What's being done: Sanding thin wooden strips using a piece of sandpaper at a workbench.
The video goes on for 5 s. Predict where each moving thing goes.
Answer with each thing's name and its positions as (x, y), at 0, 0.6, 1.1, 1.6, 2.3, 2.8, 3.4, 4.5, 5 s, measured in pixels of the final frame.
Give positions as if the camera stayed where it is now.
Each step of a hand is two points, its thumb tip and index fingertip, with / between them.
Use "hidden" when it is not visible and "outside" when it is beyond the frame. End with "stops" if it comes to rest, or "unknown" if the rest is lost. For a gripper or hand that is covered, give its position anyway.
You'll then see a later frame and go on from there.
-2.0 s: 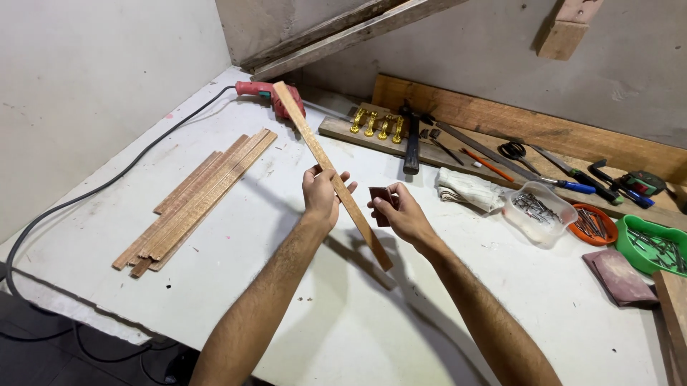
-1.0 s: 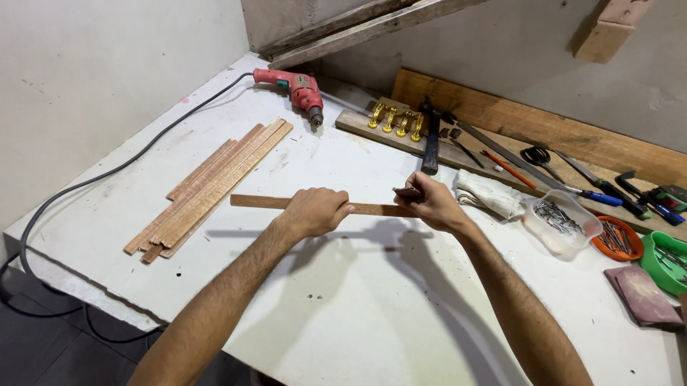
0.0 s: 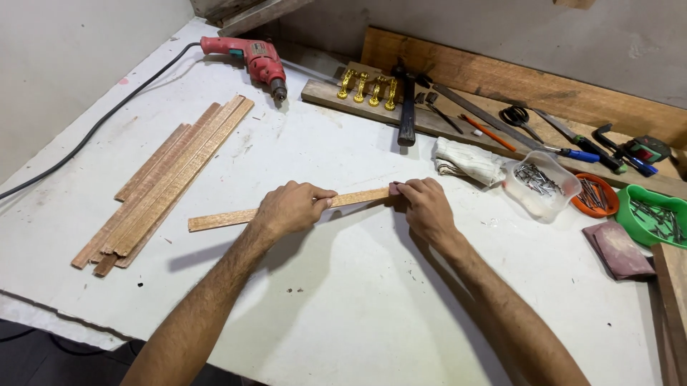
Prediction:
folded maroon sandpaper: (397, 193) (392, 192) (405, 188) (388, 197) (396, 187) (387, 189) (383, 188) (376, 190) (374, 188)
left hand: (327, 204)/(329, 203) (327, 203)/(329, 202) (327, 200)/(329, 199) (327, 204)/(327, 204) (327, 201)/(329, 200) (329, 208)/(327, 206) (328, 210)/(320, 214) (332, 204)/(320, 211) (337, 200)/(326, 206)
right hand: (401, 197)/(397, 189) (393, 198)/(391, 191) (410, 195)/(407, 190) (399, 209)/(392, 197) (405, 195)/(401, 184) (395, 192)/(394, 181) (391, 195)/(390, 185) (383, 201)/(385, 182) (383, 200)/(385, 185)

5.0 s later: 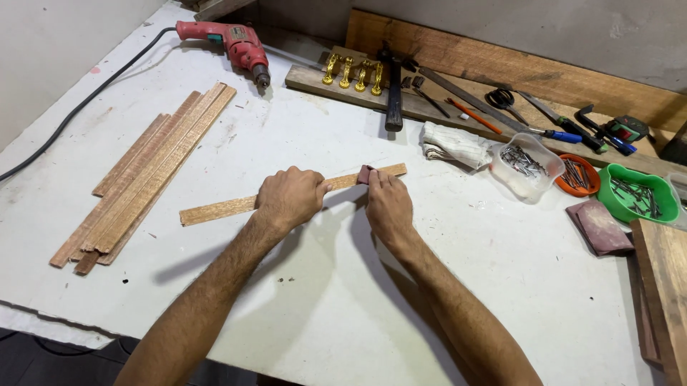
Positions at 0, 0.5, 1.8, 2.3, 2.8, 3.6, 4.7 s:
long thin wooden strip: (294, 193) (299, 190) (421, 215) (417, 206) (383, 190) (202, 177) (165, 166)
folded maroon sandpaper: (365, 175) (381, 171) (515, 221) (507, 210) (523, 196) (322, 161) (236, 148)
left hand: (328, 187)/(317, 195) (337, 183)/(324, 189) (454, 219)/(439, 213) (449, 213)/(434, 207) (407, 192)/(397, 187) (231, 175)/(215, 158) (204, 162)/(177, 140)
right hand: (374, 187)/(376, 172) (391, 184)/(388, 170) (522, 236)/(524, 219) (517, 230)/(516, 216) (524, 206)/(524, 190) (323, 152)/(325, 145) (231, 138)/(236, 134)

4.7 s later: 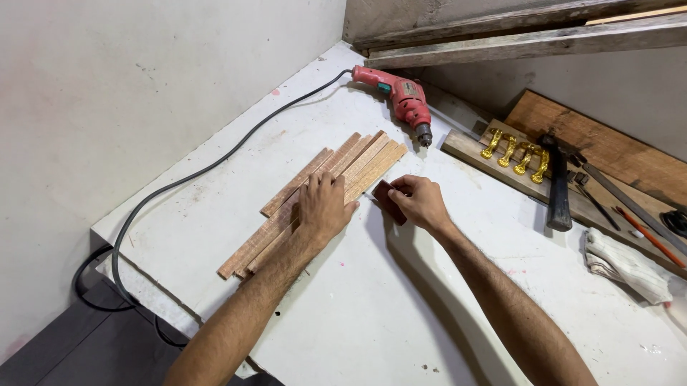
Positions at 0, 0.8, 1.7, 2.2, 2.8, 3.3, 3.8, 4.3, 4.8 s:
long thin wooden strip: (331, 206) (330, 208) (360, 212) stops
folded maroon sandpaper: (390, 202) (393, 194) (521, 253) outside outside outside outside outside outside
left hand: (357, 206)/(339, 178) (360, 211)/(346, 187) (511, 257)/(503, 248) outside outside outside outside outside outside
right hand: (391, 192)/(392, 187) (397, 185)/(398, 180) (533, 250)/(526, 243) outside outside outside outside outside outside

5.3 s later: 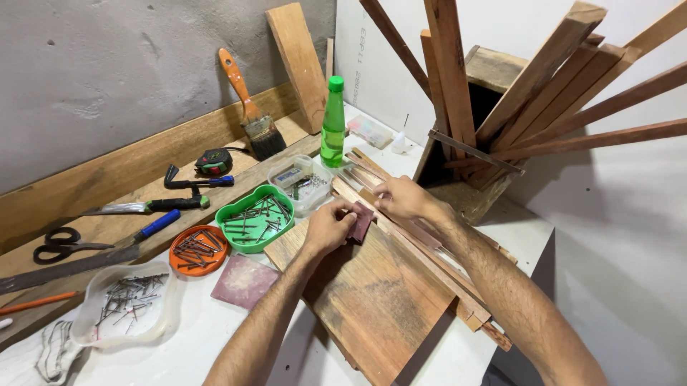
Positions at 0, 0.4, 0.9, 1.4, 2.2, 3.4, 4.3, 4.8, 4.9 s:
folded maroon sandpaper: (360, 223) (328, 238) (188, 301) outside outside outside outside outside outside
short thin wooden strip: (399, 209) (364, 233) (238, 298) outside outside outside outside outside outside
left hand: (354, 215)/(358, 212) (333, 221)/(334, 225) (170, 287)/(190, 286) outside outside outside outside outside outside
right hand: (375, 206)/(376, 205) (339, 228)/(326, 218) (235, 299)/(233, 282) outside outside outside outside outside outside

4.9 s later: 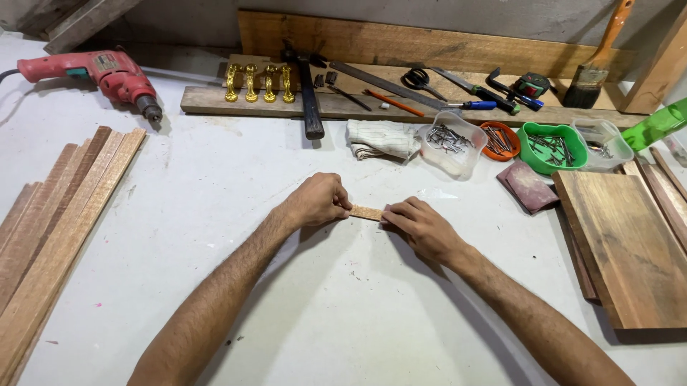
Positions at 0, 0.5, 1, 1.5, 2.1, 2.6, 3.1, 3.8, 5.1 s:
folded maroon sandpaper: (386, 218) (384, 214) (356, 207) (394, 221) (405, 222) (374, 213) (370, 212) (370, 213) (357, 208)
short thin wooden strip: (381, 216) (376, 215) (374, 216) (385, 217) (388, 218) (372, 216) (367, 213) (366, 213) (344, 210)
left hand: (348, 215)/(344, 209) (347, 215)/(342, 208) (348, 215)/(342, 208) (346, 215)/(342, 209) (346, 215)/(343, 208) (345, 216)/(343, 209) (346, 214)/(342, 208) (346, 214)/(343, 208) (311, 199)/(306, 196)
right hand: (388, 230)/(383, 218) (390, 232)/(380, 218) (364, 224)/(350, 215) (397, 242)/(387, 228) (407, 241)/(397, 227) (381, 230)/(369, 217) (377, 228)/(364, 216) (377, 229)/(365, 219) (359, 226)/(353, 215)

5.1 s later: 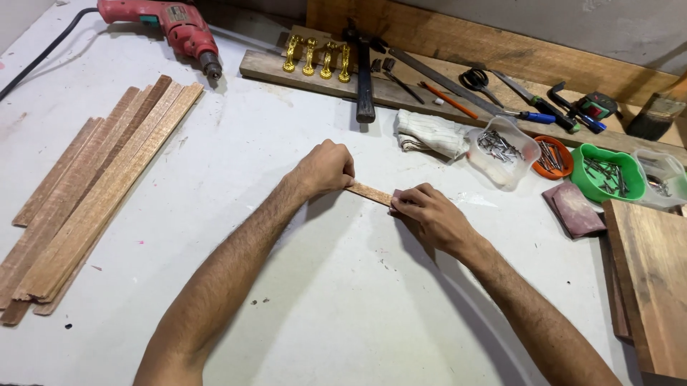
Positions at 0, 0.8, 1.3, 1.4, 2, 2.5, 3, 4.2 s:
folded maroon sandpaper: (397, 200) (376, 196) (368, 193) (369, 193) (382, 201) (359, 187) (368, 195) (399, 223)
short thin wooden strip: (384, 199) (371, 195) (399, 220) (400, 221) (382, 204) (380, 212) (379, 210) (391, 216)
right hand: (396, 218)/(391, 207) (383, 212)/(373, 202) (371, 212)/(363, 199) (374, 214)/(366, 200) (389, 216)/(378, 205) (365, 205)/(358, 194) (373, 211)/(367, 198) (416, 236)/(396, 231)

